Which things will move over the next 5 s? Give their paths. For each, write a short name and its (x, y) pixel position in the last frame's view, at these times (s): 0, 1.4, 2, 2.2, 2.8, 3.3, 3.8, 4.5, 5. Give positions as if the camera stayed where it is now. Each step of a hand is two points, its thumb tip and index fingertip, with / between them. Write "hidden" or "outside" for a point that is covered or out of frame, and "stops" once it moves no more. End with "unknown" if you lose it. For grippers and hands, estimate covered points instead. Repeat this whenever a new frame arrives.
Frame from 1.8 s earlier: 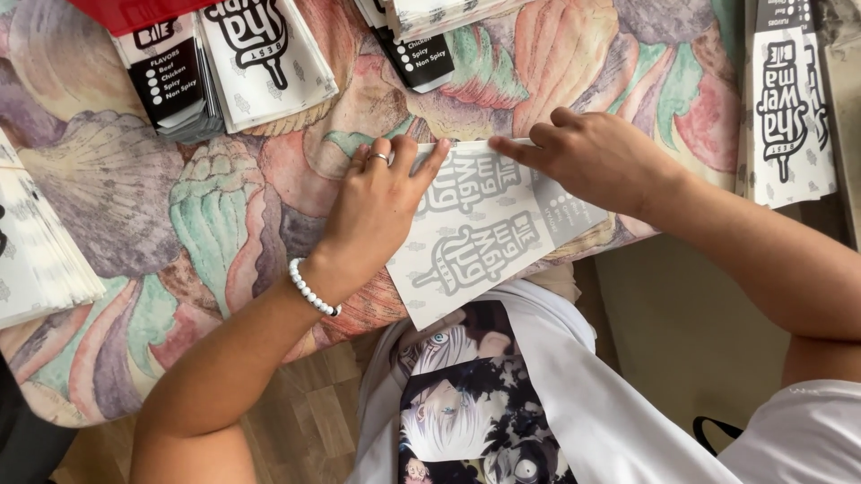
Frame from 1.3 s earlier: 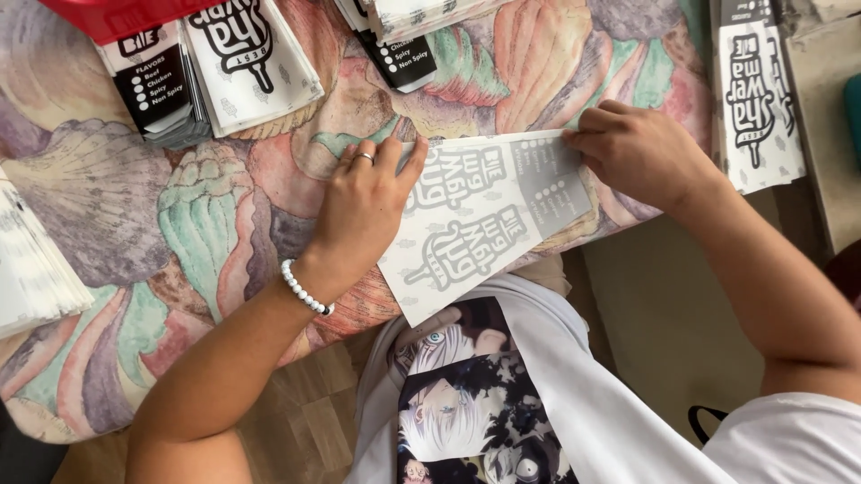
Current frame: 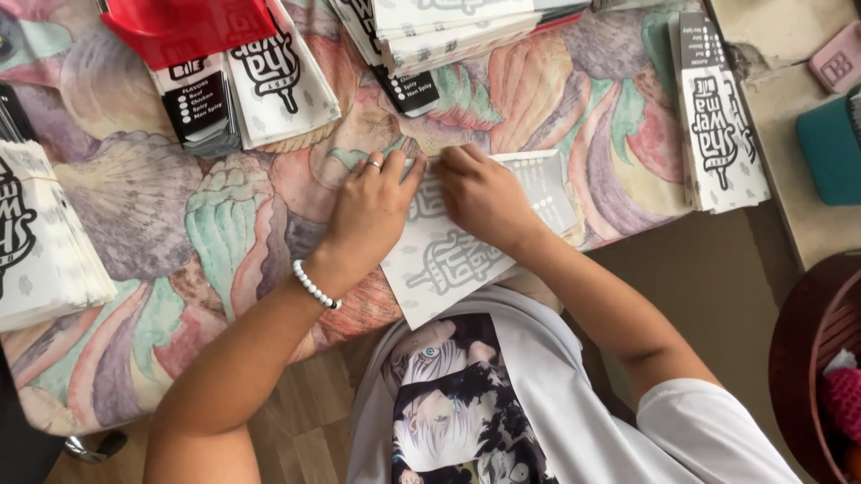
printed shawarma paper wrapper: (464, 239) (497, 111) (491, 177) (486, 177) (498, 180) (498, 185) (487, 189) stops
left hand: (399, 181)/(421, 161) (443, 167)/(435, 173) (406, 171)/(399, 145) (390, 167)/(391, 155) (406, 205)/(412, 202) (413, 232)/(413, 233) (415, 238)/(422, 238) (414, 242)/(430, 233) (416, 240)/(429, 237)
right hand: (453, 179)/(445, 174) (557, 150)/(556, 126) (500, 115)/(495, 118) (486, 113)/(478, 111) (480, 247)/(476, 240) (470, 228)/(467, 225) (475, 227)/(471, 228) (521, 220)/(524, 221) (535, 219)/(532, 217)

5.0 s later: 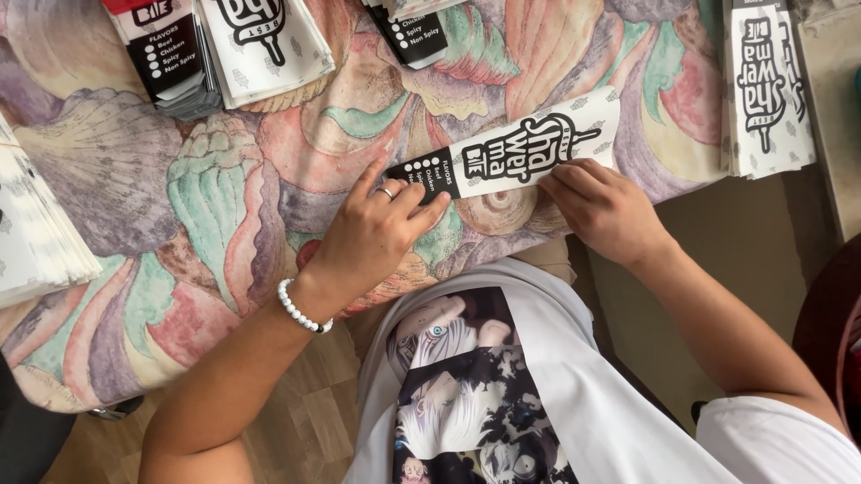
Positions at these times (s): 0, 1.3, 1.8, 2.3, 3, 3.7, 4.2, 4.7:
left hand: (421, 211)/(435, 207) (405, 209)/(443, 202) (421, 206)/(440, 203) (429, 204)/(443, 203) (408, 209)/(439, 200) (408, 210)/(450, 197) (403, 217)/(460, 202) (413, 202)/(443, 198)
right hand: (553, 186)/(549, 184) (560, 187)/(557, 186) (516, 176)/(510, 168) (531, 122)/(520, 124) (571, 184)/(558, 179) (571, 185)/(568, 185) (559, 188)/(557, 184) (533, 164)/(515, 149)

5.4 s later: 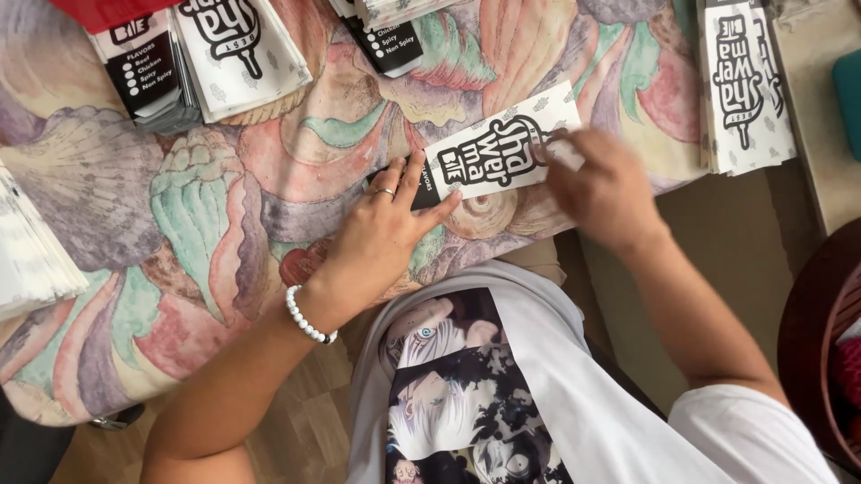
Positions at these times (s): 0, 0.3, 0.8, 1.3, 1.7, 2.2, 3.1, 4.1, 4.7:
printed shawarma paper wrapper: (482, 156) (482, 159) (493, 157) (473, 182) (475, 172) (474, 186) hidden hidden hidden
left hand: (389, 218)/(462, 191) (388, 220)/(426, 192) (429, 159)/(413, 152) (413, 191)/(412, 191) (399, 171)/(400, 173) (413, 181)/(393, 170) outside outside outside
right hand: (551, 159)/(538, 142) (556, 194)/(551, 192) (548, 196)/(546, 191) (527, 177)/(538, 174) (520, 190)/(537, 139) (526, 172)/(527, 175) outside outside outside

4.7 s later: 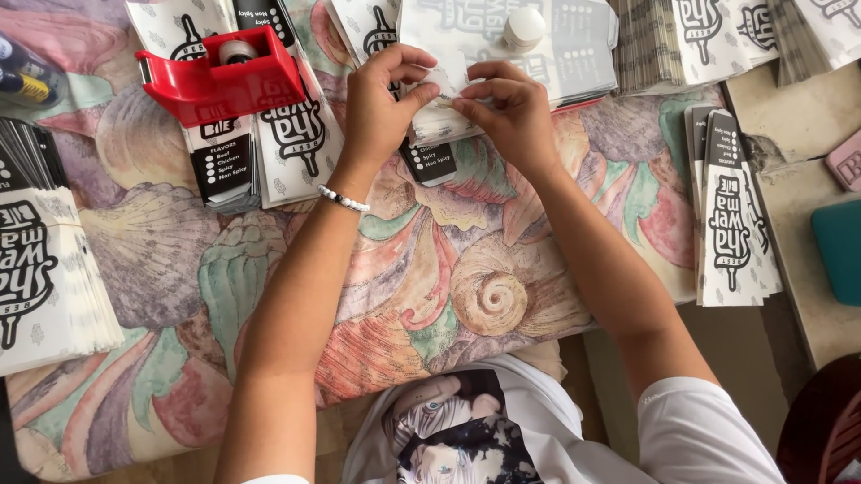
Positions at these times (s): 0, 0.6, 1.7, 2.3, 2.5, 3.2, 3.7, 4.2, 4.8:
bunch of unfolded shawarma wrapper sheets: (500, 40) (501, 39) (501, 39) (498, 26) (496, 24) (520, 18) (461, 168) (472, 175) (471, 158)
small white bottle: (525, 28) (525, 28) (525, 28) (525, 28) (520, 26) (519, 69) (470, 40) stops
left hand: (440, 87)/(431, 65) (432, 88)/(428, 51) (437, 81)/(429, 46) (433, 62)/(431, 62) (438, 49)/(412, 57) (430, 40)/(419, 48) (402, 220)/(407, 221) (383, 240)/(348, 153) (392, 211)/(396, 191)
right hand: (454, 102)/(459, 98) (469, 90)/(472, 82) (456, 98)/(465, 91) (502, 42)/outside (501, 40)/outside (473, 74)/(505, 39) (533, 134)/(530, 120) (568, 162)/(580, 143) (556, 167)/(577, 118)

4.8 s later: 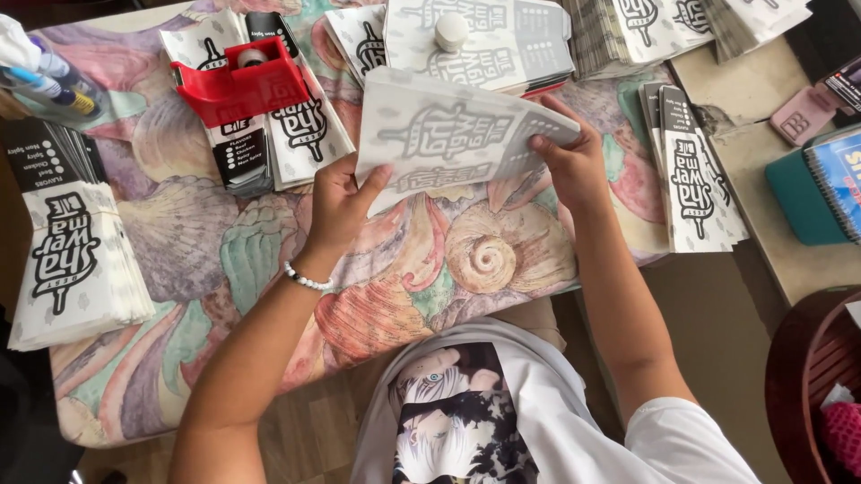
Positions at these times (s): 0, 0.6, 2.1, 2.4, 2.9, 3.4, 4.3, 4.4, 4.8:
bunch of unfolded shawarma wrapper sheets: (457, 137) (451, 150) (449, 147) (433, 147) (472, 247) (463, 256) stops
left hand: (392, 172)/(395, 158) (396, 168)/(399, 158) (391, 174)/(392, 161) (392, 175)/(393, 159) (376, 221)/(362, 199) (398, 200)/(399, 197) (384, 194)/(386, 205) stops
right hand: (531, 141)/(546, 99) (507, 150)/(521, 124) (529, 125)/(551, 95) (475, 112)/(475, 110) (466, 183)/(464, 181) (451, 192)/(446, 189) (470, 191)/(466, 188) (475, 190)/(468, 188) (499, 185)/(482, 180)

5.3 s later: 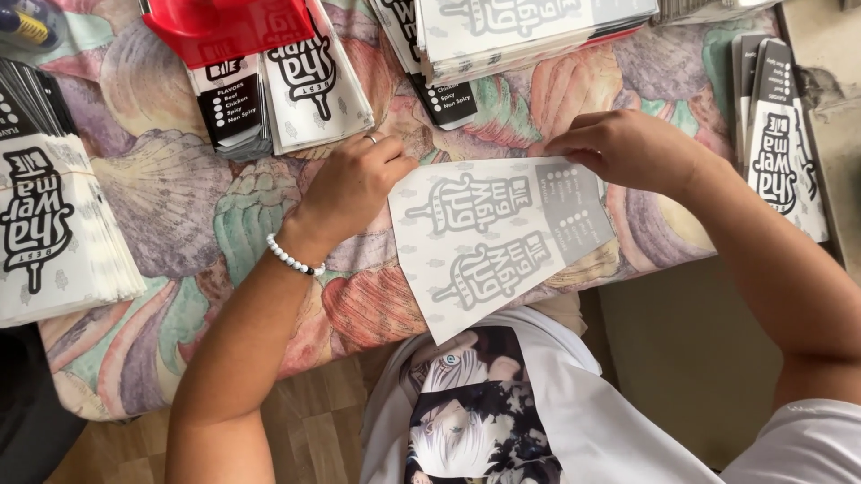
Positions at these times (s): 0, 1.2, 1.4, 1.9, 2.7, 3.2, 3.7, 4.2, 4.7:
left hand: (401, 165)/(404, 175) (405, 166)/(403, 173) (406, 169)/(409, 174) (405, 176)/(422, 177) (404, 174)/(425, 176) (400, 171)/(417, 168) (393, 178)/(400, 169) (390, 175)/(400, 156) (406, 165)/(411, 161)
right hand: (569, 159)/(550, 152) (559, 163)/(554, 159) (562, 168)/(551, 166) (560, 169)/(531, 167) (553, 178)/(495, 167) (552, 180)/(479, 164) (553, 172)/(473, 163) (553, 176)/(476, 163) (493, 169)/(481, 141)

